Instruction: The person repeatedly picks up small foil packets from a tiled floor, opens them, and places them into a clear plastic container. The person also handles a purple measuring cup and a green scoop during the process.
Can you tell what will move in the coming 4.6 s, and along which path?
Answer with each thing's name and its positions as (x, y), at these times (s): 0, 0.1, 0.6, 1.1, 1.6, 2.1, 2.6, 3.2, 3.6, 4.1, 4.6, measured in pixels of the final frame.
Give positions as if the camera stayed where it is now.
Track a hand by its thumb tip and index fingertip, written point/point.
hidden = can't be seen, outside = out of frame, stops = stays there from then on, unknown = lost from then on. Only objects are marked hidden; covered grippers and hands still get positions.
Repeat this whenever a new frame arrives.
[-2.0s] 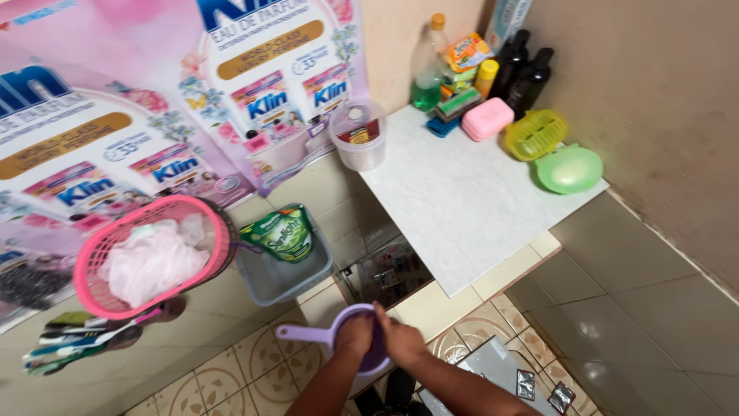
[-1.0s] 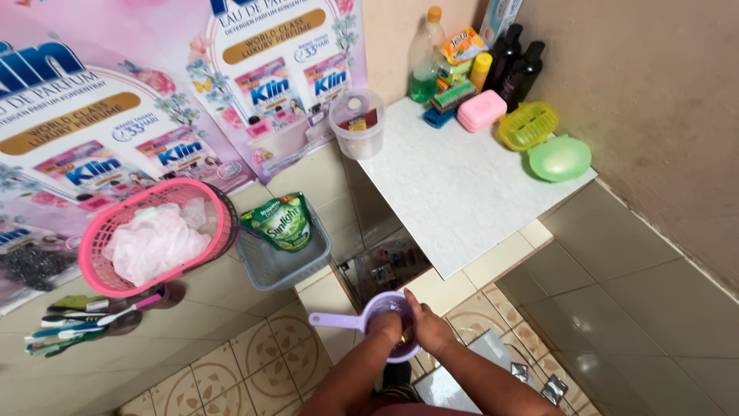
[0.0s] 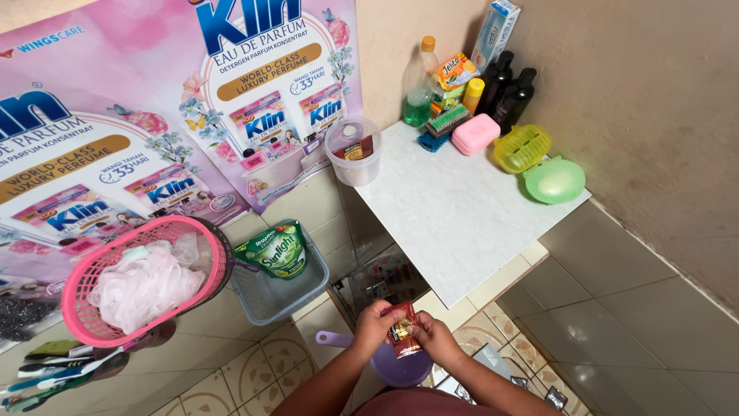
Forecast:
red and gold foil packet: (403, 329) (401, 327) (398, 330) (401, 314) (387, 235) (354, 124) (368, 146) (371, 152) hidden hidden hidden
left hand: (400, 314)/(398, 316) (391, 299)/(394, 302) (386, 332)/(388, 324) (413, 310)/(395, 302) (369, 234)/(369, 230) (332, 129)/(331, 126) (346, 139)/(346, 141) (352, 140)/(351, 143) (357, 142)/(357, 142) (373, 175)/(371, 166) (375, 182)/(376, 165)
right hand: (408, 327)/(407, 327) (408, 325)/(409, 331) (414, 348)/(423, 325) (414, 305)/(420, 298) (408, 226)/(402, 221) (380, 119)/(377, 113) (380, 142)/(374, 135) (377, 151)/(375, 139) (377, 141)/(374, 132) stops

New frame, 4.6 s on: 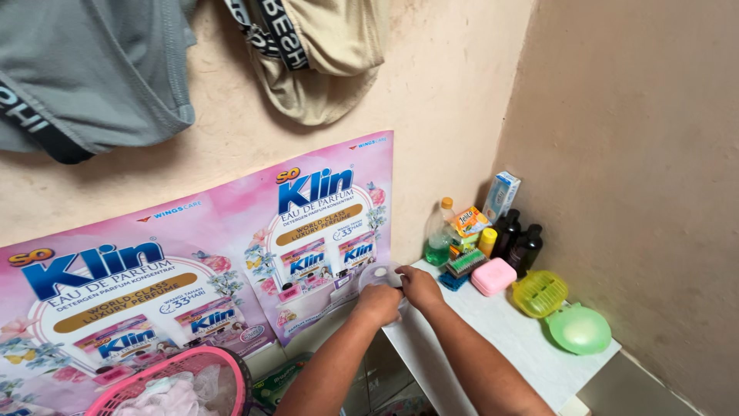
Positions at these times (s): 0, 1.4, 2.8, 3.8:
clear plastic container: (385, 289) (488, 391) stops
red and gold foil packet: hidden (488, 393) hidden (481, 374)
left hand: (397, 318)/(398, 301) (475, 396)/(476, 385) (464, 393)/(476, 397) (472, 369)/(474, 367)
right hand: (403, 278)/(398, 272) (500, 381)/(496, 378) (499, 378)/(492, 348) (496, 384)/(500, 354)

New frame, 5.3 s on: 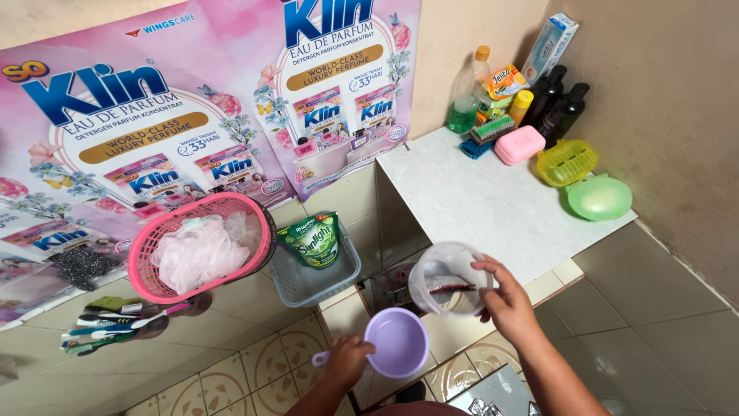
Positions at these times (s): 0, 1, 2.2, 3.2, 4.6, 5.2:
purple plastic dipper cup: (395, 343) (339, 316) stops
clear plastic container: (450, 281) (429, 352) (407, 336) (421, 336) (421, 334) (417, 327)
red and gold foil packet: (451, 289) (431, 354) (406, 345) (438, 335) (433, 323) (429, 330)
left hand: (367, 357)/(374, 353) (374, 336)/(381, 332) (412, 325)/(428, 321) (430, 341)/(434, 333) (427, 342)/(432, 333) (430, 348)/(431, 345)
right hand: (485, 293)/(474, 268) (448, 365)/(446, 344) (433, 364)/(410, 349) (436, 355)/(454, 332) (436, 361)/(442, 350) (434, 359)/(438, 347)

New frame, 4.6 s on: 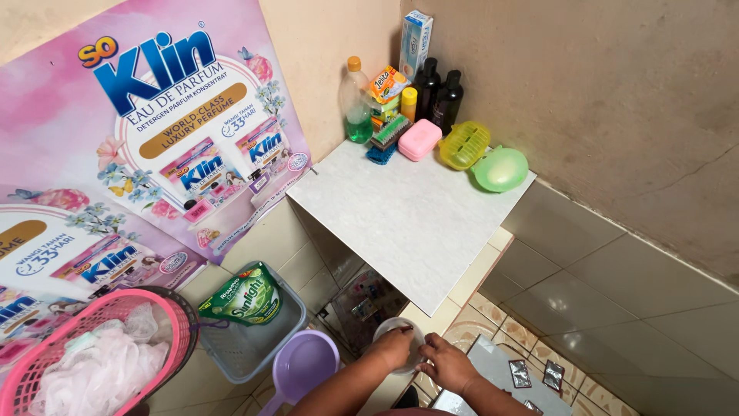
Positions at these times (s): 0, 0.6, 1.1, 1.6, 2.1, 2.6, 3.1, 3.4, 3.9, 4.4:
clear plastic container: (398, 344) (394, 339) (385, 357) stops
red and gold foil packet: (405, 330) (402, 341) (404, 344) (406, 348) (408, 351) (396, 387) (389, 382) stops
left hand: (406, 350)/(408, 339) (409, 357)/(409, 353) (417, 340)/(416, 337) (414, 321)/(415, 318) (399, 356)/(401, 347) (395, 398)/(389, 394) (387, 411)/(387, 396) outside outside outside
right hand: (419, 368)/(421, 354) (415, 367)/(417, 353) (412, 354)/(413, 340) unknown

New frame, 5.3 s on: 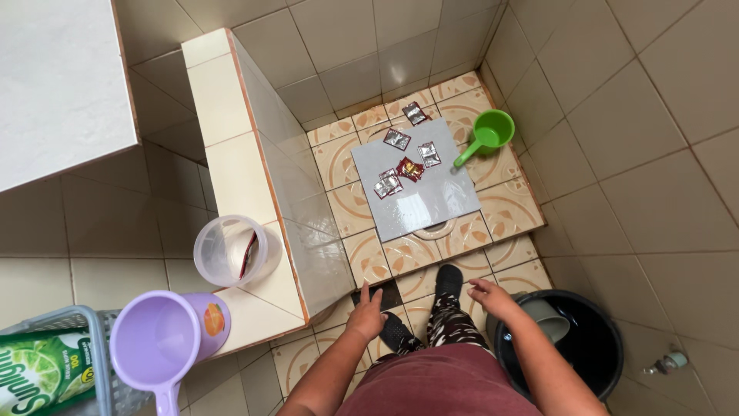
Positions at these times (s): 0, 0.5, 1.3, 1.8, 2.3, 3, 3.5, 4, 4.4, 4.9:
silver foil packet with red edges: (391, 180) (391, 180) (391, 180) (391, 180) (391, 180) (397, 182) (385, 187) (416, 203) (415, 199) (390, 208)
silver foil packet with red edges: (385, 187) (385, 187) (385, 187) (385, 187) (388, 196) (397, 221) stops
left hand: (385, 318)/(379, 290) (380, 297)/(373, 278) (402, 274)/(395, 267) (388, 249)/(384, 248) (392, 211)/(392, 199) (394, 205)/(385, 184) (383, 209)/(379, 204) (407, 212)/(414, 212) (412, 204)/(402, 200) (379, 201)/(373, 197)
right hand: (465, 289)/(465, 279) (455, 260)/(456, 249) (464, 244)/(462, 238) (433, 233)/(433, 230) (426, 237)/(421, 227) (425, 243)/(420, 233) (424, 247)/(420, 237) (413, 217)/(415, 211) (418, 195)/(422, 195) (391, 177)/(393, 182)

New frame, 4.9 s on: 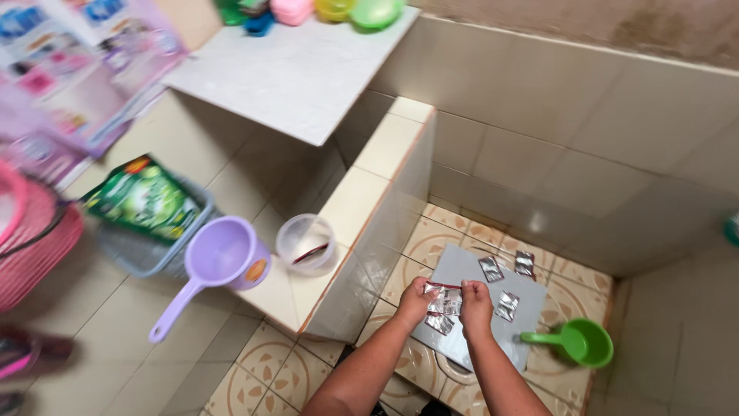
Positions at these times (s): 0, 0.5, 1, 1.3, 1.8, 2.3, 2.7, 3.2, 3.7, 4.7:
silver foil packet with red edges: (443, 299) (328, 288) (202, 261) hidden hidden hidden hidden hidden (218, 265) hidden
left hand: (439, 289)/(437, 283) (340, 263)/(338, 264) (238, 231)/(241, 230) (256, 247)/(258, 253) (259, 249)/(261, 253) (258, 247)/(258, 248) (260, 249)/(260, 248) (259, 246)/(260, 242) (237, 204)/(248, 211) (273, 256)/(275, 255)
right hand: (464, 281)/(462, 285) (353, 269)/(354, 269) (249, 233)/(247, 223) (256, 236)/(260, 231) (260, 234)/(270, 236) (249, 229)/(257, 234) (248, 229)/(255, 234) (245, 222)/(245, 231) (238, 227)/(238, 217) (247, 229)/(241, 223)

